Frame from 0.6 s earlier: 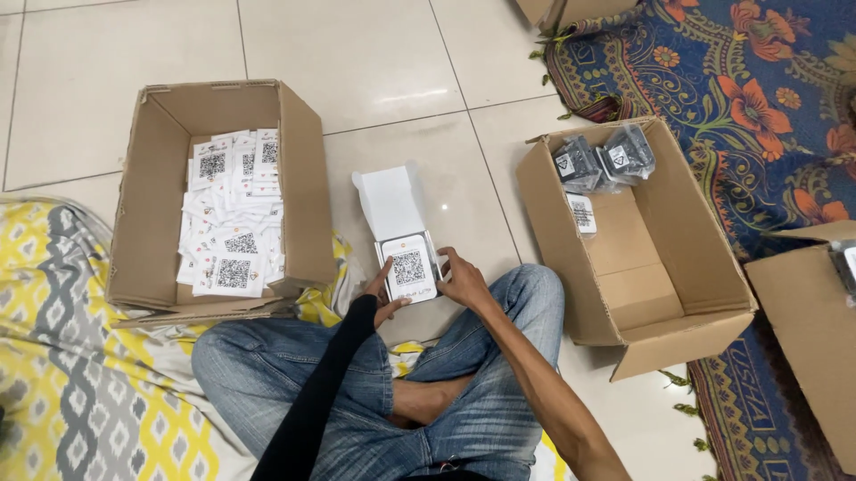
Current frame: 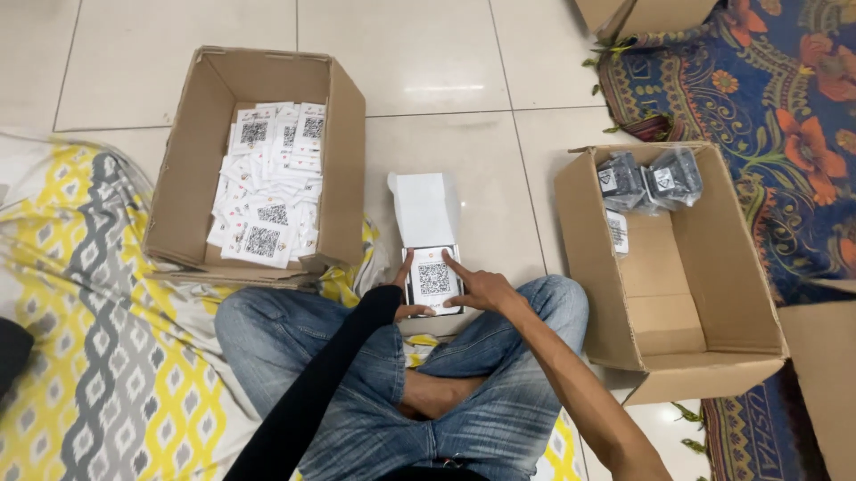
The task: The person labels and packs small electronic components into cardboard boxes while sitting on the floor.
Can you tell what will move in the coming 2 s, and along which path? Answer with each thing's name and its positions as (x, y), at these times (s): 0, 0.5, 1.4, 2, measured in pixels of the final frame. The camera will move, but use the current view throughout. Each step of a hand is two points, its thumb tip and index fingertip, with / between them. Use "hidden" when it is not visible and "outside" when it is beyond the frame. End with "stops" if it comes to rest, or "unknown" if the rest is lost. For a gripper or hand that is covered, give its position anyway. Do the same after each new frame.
white QR code card packet: (262, 242) (262, 242) (262, 242) (249, 215)
left hand: (426, 313)/(404, 249) (439, 297)/(435, 257) (248, 204)/(240, 177) (241, 223)/(214, 203)
right hand: (447, 309)/(447, 253) (488, 283)/(488, 245) (295, 227)/(285, 211) (261, 244)/(264, 233)

